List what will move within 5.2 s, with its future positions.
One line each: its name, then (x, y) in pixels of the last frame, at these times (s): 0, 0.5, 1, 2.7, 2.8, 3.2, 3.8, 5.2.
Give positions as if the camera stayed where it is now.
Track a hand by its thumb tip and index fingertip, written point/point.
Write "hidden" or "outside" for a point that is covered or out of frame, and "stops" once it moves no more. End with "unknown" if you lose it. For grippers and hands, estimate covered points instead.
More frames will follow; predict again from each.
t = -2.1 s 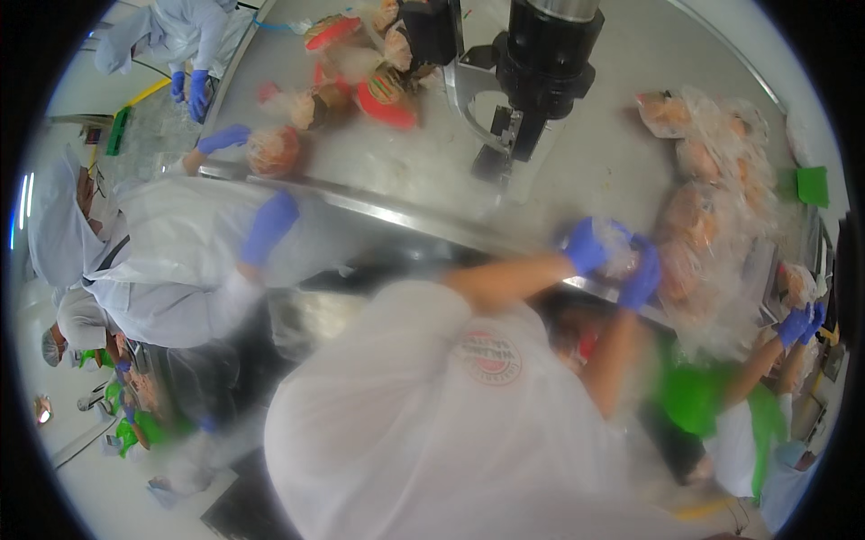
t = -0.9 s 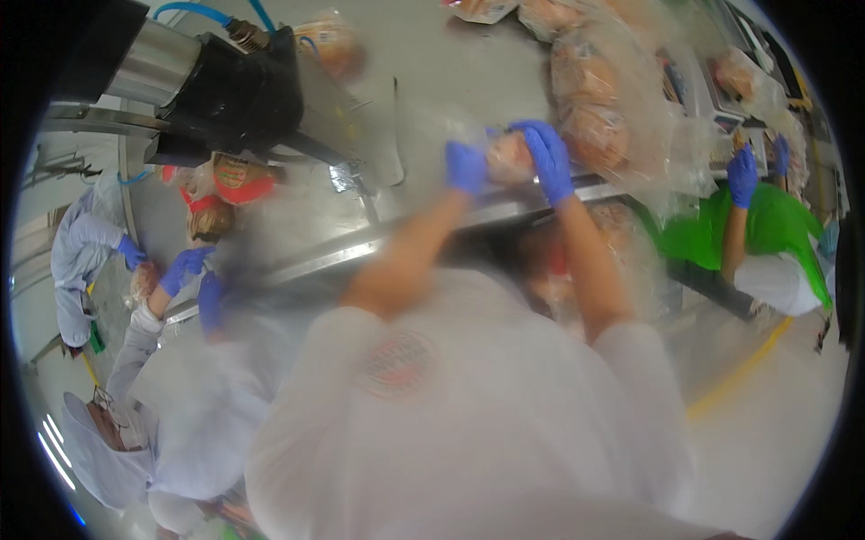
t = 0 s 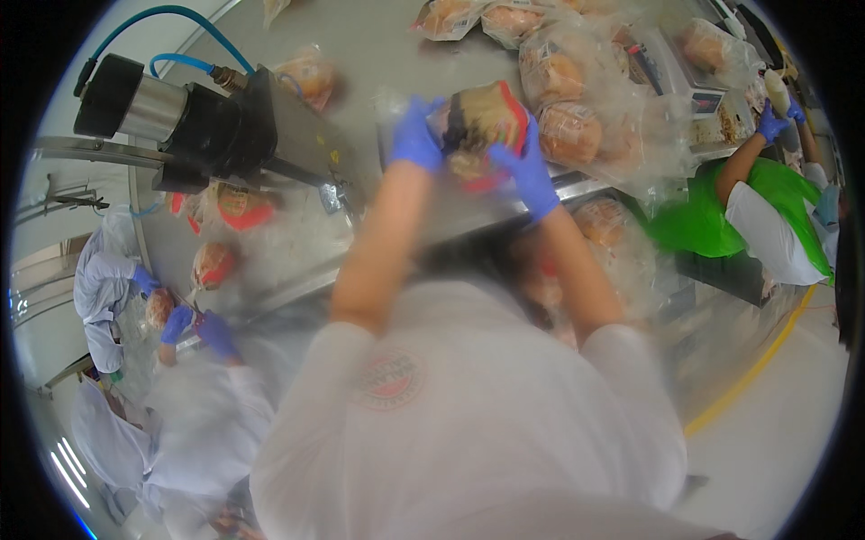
bagged chicken with red and gold label: (481, 132) (482, 142) (464, 167) (405, 195) (411, 209) (253, 252) (269, 193) (240, 212)
left hand: (415, 98)/(438, 100) (425, 108)/(415, 93) (391, 149)/(404, 147) (361, 215)/(367, 225) (362, 226)/(369, 233) (196, 275)/(209, 275) (210, 152)/(209, 147) (355, 182)/(361, 174)
right hand: (495, 150)/(517, 103) (496, 160)/(518, 100) (467, 200)/(496, 121) (421, 173)/(410, 167) (429, 175)/(415, 175) (546, 184)/(534, 172) (552, 187)/(547, 181) (427, 200)/(428, 165)

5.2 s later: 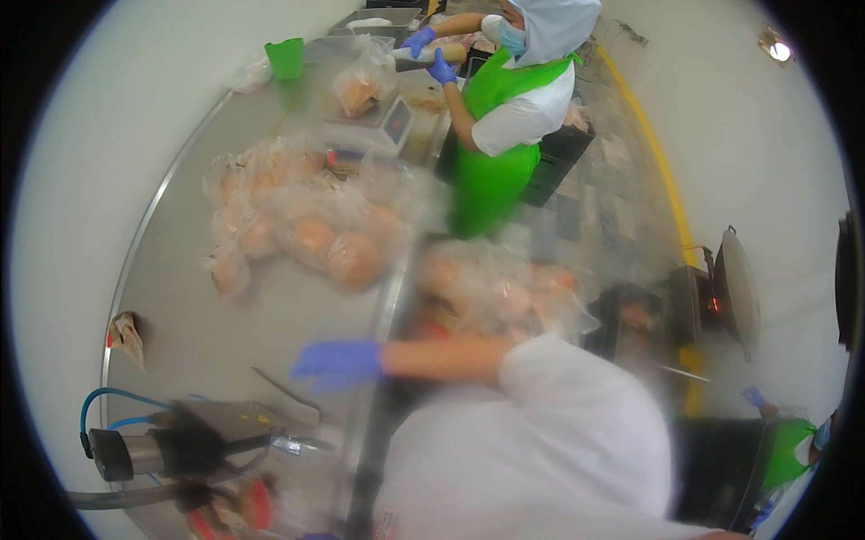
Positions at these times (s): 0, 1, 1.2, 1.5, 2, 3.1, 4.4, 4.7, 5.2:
bagged chicken with red and gold label: hidden (339, 331) (355, 323) (360, 324) (361, 317) (365, 317) (368, 316) (367, 323) (361, 321)
left hand: (286, 421)/(285, 413) (335, 346)/(301, 337) (334, 341)/(304, 333) (317, 334)/(305, 334) (304, 346)/(314, 340) (292, 341)/(297, 350) (315, 352)/(311, 355) (324, 363)/(313, 361) (322, 381)/(319, 379)
right hand: (320, 391)/(300, 373) (320, 316)/(314, 320) (324, 292)/(315, 279) (326, 304)/(324, 300) (310, 285)/(306, 290) (332, 293)/(323, 296) (329, 337)/(328, 323) (333, 359)/(326, 342) (333, 374)/(322, 348)

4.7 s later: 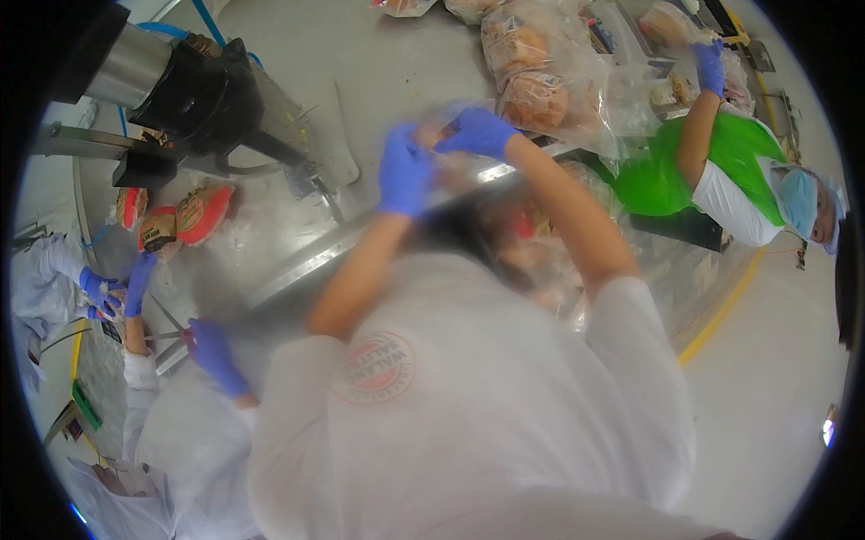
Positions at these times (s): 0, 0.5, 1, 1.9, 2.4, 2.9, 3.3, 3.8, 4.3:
bagged chicken with red and gold label: (446, 146) (435, 143) (444, 132) (481, 122) (494, 146) (474, 140) (465, 145) (468, 118) (445, 134)
left hand: (424, 144)/(414, 132) (404, 156)/(404, 152) (422, 149)/(415, 137) (475, 118)/(467, 97) (446, 137)/(447, 104) (470, 113)/(457, 89) (473, 123)/(471, 113) (466, 133)/(456, 104) (418, 112)/(427, 110)
right hand: (438, 150)/(442, 129) (418, 161)/(432, 130) (443, 151)/(443, 116) (527, 138)/(509, 132) (557, 152)/(550, 139) (472, 124)/(471, 108) (456, 140)/(469, 100) (425, 131)/(423, 122) (463, 116)/(462, 104)

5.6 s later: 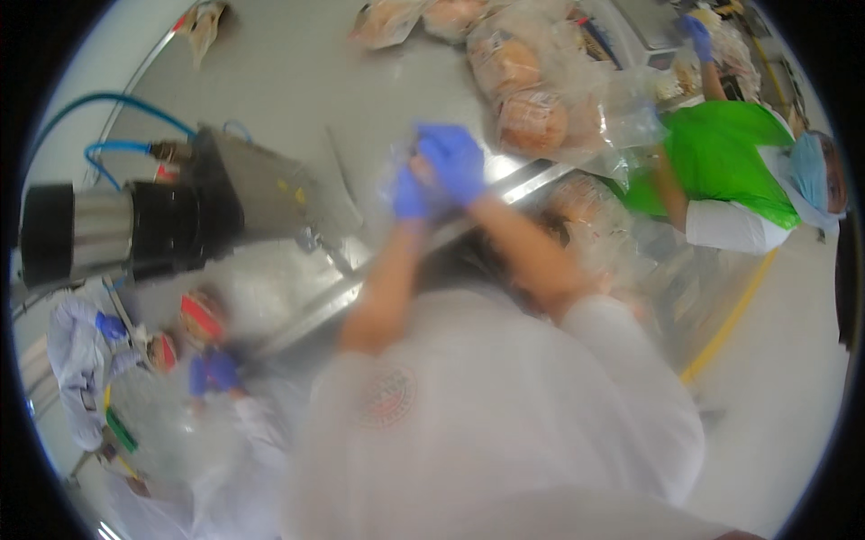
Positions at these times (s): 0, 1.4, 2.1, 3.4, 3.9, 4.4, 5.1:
bagged chicken with red and gold label: (427, 170) (471, 138) (473, 155) (345, 227) (349, 234) (253, 310) (205, 295)
bagged chicken with red and gold label: (532, 120) (532, 120) (532, 120) (532, 120) (532, 120) (532, 120) (528, 141)
left hand: (397, 156)/(397, 154) (390, 101)/(412, 97) (387, 118)/(409, 107) (307, 227)/(304, 227) (317, 232)/(323, 229) (203, 342)/(210, 345) (210, 280)/(203, 264)
right hand: (420, 160)/(423, 133) (482, 166)/(486, 107) (474, 183)/(502, 102) (363, 198)/(363, 174) (374, 180)/(359, 176) (477, 146)/(500, 121) (567, 120)/(556, 124)

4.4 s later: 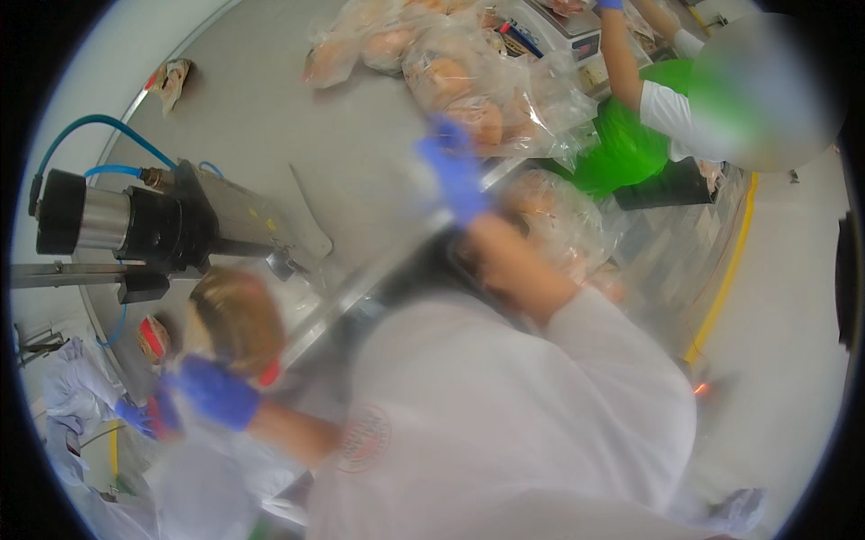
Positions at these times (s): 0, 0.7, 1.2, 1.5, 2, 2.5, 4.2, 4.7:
bagged chicken with red and gold label: (236, 321) (192, 313) (179, 314) (179, 314) (179, 314) (179, 314) (179, 314) hidden
bagged chicken with red and gold label: (476, 123) (467, 138) (408, 189) (408, 185) (421, 177) (399, 189) (392, 167) (398, 133)
left hand: (192, 360)/(200, 365) (197, 305)/(190, 293) (400, 169)/(393, 159) (402, 161)/(401, 151) (402, 176)/(390, 161) (375, 179)/(376, 170) (345, 136)/(353, 139) (336, 118)/(363, 108)
right hand: (420, 148)/(438, 125) (499, 112)/(490, 117) (445, 149)/(431, 142) (397, 183)/(396, 164) (378, 214)/(363, 197) (402, 163)/(396, 162) (416, 161)/(417, 110) (430, 155)/(412, 136)

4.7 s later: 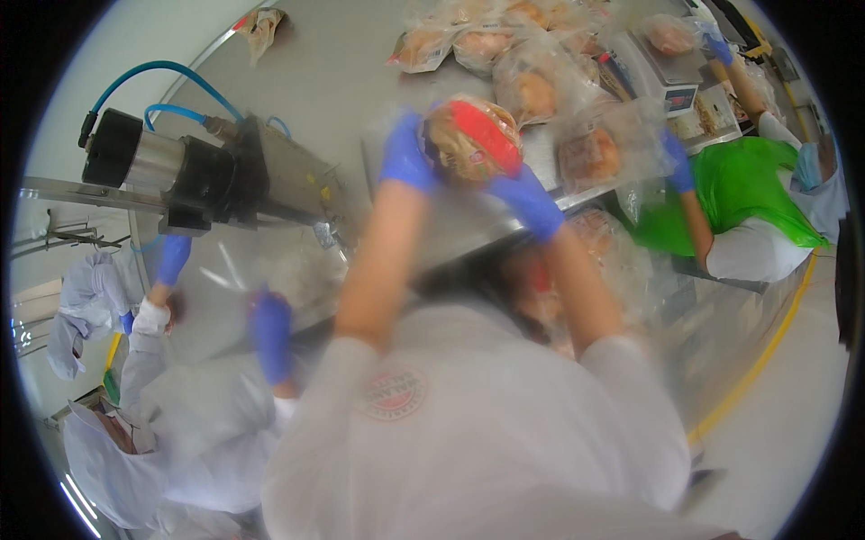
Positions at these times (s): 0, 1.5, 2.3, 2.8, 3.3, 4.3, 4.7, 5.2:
bagged chicken with red and gold label: (473, 139) (445, 204) (377, 219) (377, 221) (367, 214) (270, 278) (212, 267) (212, 260)
bagged chicken with red and gold label: (532, 90) (532, 90) (532, 90) (532, 90) (532, 90) (532, 90) (508, 89) (433, 176)
left hand: (413, 109)/(442, 105) (380, 155)/(402, 163) (337, 223)/(334, 220) (338, 221)/(335, 219) (327, 221)/(328, 220) (204, 304)/(213, 326) (206, 283)/(201, 269) (442, 222)/(443, 221)
right hand: (494, 172)/(484, 147) (466, 242)/(468, 151) (406, 192)/(386, 193) (404, 199)/(383, 199) (398, 187)/(375, 190) (485, 129)/(504, 120) (522, 69)/(522, 72) (505, 188)/(503, 173)

